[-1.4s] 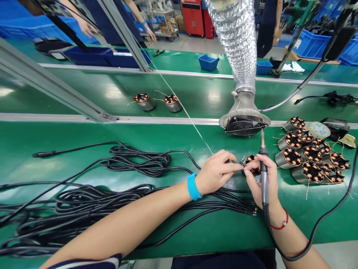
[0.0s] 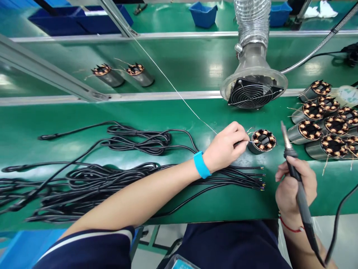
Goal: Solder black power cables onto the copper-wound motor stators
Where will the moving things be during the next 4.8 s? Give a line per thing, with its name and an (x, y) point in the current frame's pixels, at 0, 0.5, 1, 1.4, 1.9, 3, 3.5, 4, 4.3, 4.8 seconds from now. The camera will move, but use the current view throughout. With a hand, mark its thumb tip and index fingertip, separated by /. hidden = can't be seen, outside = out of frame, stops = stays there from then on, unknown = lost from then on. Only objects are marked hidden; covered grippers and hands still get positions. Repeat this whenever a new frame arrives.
grey soldering iron: (296, 183) (295, 191) (292, 191) (292, 190) (291, 188) (294, 177) (277, 145) (273, 144) (278, 147) (276, 146)
copper-wound motor stator: (262, 141) (262, 141) (262, 141) (262, 141) (262, 141) (262, 141) (259, 141) (257, 142) (257, 154) (258, 154)
bundled black power cable: (140, 140) (143, 140) (146, 141) (148, 141) (148, 141) (146, 142) (139, 140) (131, 139) (136, 139) (139, 139)
left hand: (244, 141)/(248, 146) (245, 140)/(249, 145) (244, 140)/(248, 146) (245, 140)/(249, 146) (244, 139)/(248, 146) (246, 140)/(250, 145) (244, 142)/(250, 143) (244, 134)/(241, 141) (246, 140)/(241, 143) (247, 140)/(245, 146)
right hand: (286, 178)/(286, 162) (274, 181)/(279, 177) (273, 182)/(277, 178) (272, 181)/(275, 177) (273, 181)/(276, 178) (278, 166)/(289, 147) (259, 146)/(265, 126) (259, 143)/(259, 127) (258, 142)/(264, 128) (257, 140)/(263, 125)

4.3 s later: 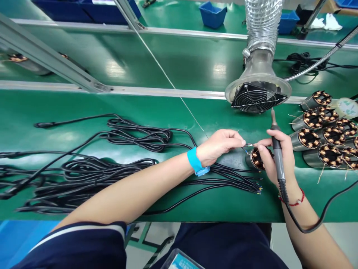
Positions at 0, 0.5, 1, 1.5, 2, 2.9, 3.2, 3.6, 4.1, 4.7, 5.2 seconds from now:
grey soldering iron: (277, 153) (275, 152) (273, 153) (279, 155) (271, 155) (281, 161) (278, 157) (274, 153) (273, 157) stops
left hand: (247, 144)/(241, 147) (248, 144)/(245, 149) (248, 144)/(244, 147) (249, 146)/(244, 149) (256, 150)/(249, 150) (248, 154)/(247, 159) (247, 150)/(249, 145) (246, 148)/(242, 152) (249, 149)/(245, 153) (248, 151)/(242, 155) (248, 151)/(242, 157)
right hand: (258, 147)/(265, 133) (258, 145)/(265, 131) (256, 145)/(262, 132) (259, 149)/(270, 133) (255, 152)/(262, 135) (264, 154)/(270, 137) (261, 152)/(269, 136) (256, 149)/(263, 133) (256, 151)/(262, 134) (254, 155)/(260, 139) (255, 153)/(263, 136)

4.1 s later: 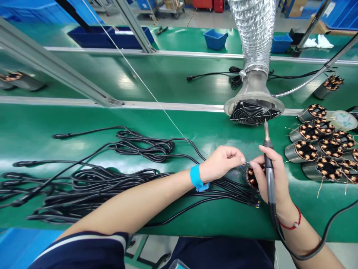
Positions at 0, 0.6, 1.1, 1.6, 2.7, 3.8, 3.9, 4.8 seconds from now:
grey soldering iron: (269, 170) (268, 173) (269, 172) (269, 173) (261, 172) (271, 171) (270, 171) (271, 175)
bundled black power cable: (145, 146) (145, 146) (148, 145) (148, 145) (137, 146) (146, 143) (149, 143) (153, 142)
right hand: (253, 164)/(258, 147) (251, 168)/(256, 152) (252, 165)/(259, 149) (252, 168)/(259, 151) (244, 164)/(241, 152) (253, 166)/(257, 148) (253, 167)/(257, 149) (252, 170)/(259, 152)

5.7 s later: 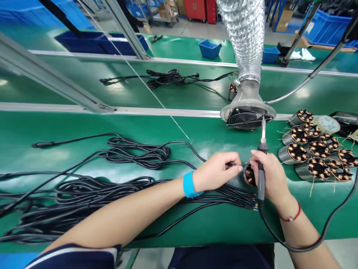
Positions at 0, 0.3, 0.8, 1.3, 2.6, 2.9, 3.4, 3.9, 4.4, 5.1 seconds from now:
grey soldering iron: (262, 168) (278, 161) (304, 160) (286, 139) (284, 137) (303, 145) (265, 163) (261, 163) (261, 166) (260, 168)
copper-wound motor stator: (250, 174) (252, 161) (252, 161) (252, 161) (252, 161) (252, 161) (247, 163) (247, 166) stops
bundled black power cable: (138, 153) (130, 155) (127, 155) (126, 154) (127, 153) (126, 155) (124, 154) (134, 153) (152, 151) (159, 152)
left hand: (242, 166)/(235, 172) (243, 162)/(237, 168) (240, 160)/(237, 166) (243, 160)/(241, 163) (244, 158)/(242, 162) (242, 158)/(240, 163) (236, 158)/(236, 165) (239, 159)/(241, 165) (238, 161)/(235, 167) (238, 161)/(234, 168)
right hand: (252, 161)/(248, 151) (263, 152)/(266, 139) (301, 152)/(286, 154) (277, 126)/(274, 141) (274, 126)/(271, 138) (285, 142)/(292, 120) (252, 156)/(254, 146) (247, 159)/(251, 145) (248, 160)/(250, 148) (248, 162)/(249, 149)

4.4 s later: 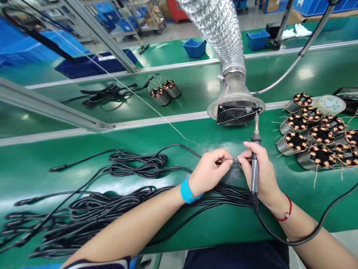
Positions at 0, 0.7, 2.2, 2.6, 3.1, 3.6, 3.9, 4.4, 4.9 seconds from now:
grey soldering iron: (255, 163) (254, 165) (248, 158) (248, 158) (250, 161) stops
bundled black power cable: (138, 164) (144, 164) (157, 173) (154, 173) (156, 171) (159, 170) (162, 171) (160, 170) (156, 171)
left hand: (231, 160)/(230, 168) (232, 161)/(228, 168) (229, 157)/(227, 161) (232, 153)/(231, 157) (240, 153)/(233, 157) (236, 150)/(234, 157) (245, 150)/(233, 158) (237, 150)/(234, 155) (241, 156)/(231, 161)
right hand: (241, 159)/(241, 145) (242, 160)/(240, 147) (243, 154)/(240, 142) (245, 153)/(243, 140) (246, 154)/(243, 141) (246, 154)/(239, 141) (245, 155)/(238, 143) (247, 155)/(241, 142) (243, 156)/(240, 143)

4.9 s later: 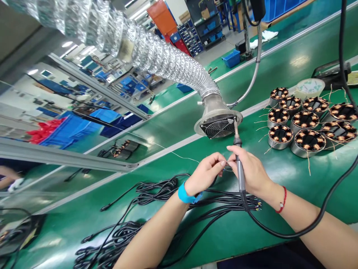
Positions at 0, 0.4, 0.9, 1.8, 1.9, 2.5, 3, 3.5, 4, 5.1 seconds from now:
left hand: (229, 161)/(224, 168) (224, 168)/(223, 173) (224, 169)/(222, 173) (232, 158)/(228, 169) (231, 156)/(227, 169) (233, 158)/(227, 171) (227, 161)/(229, 167) (232, 162)/(226, 166) (230, 157)/(226, 167) (229, 158)/(230, 165)

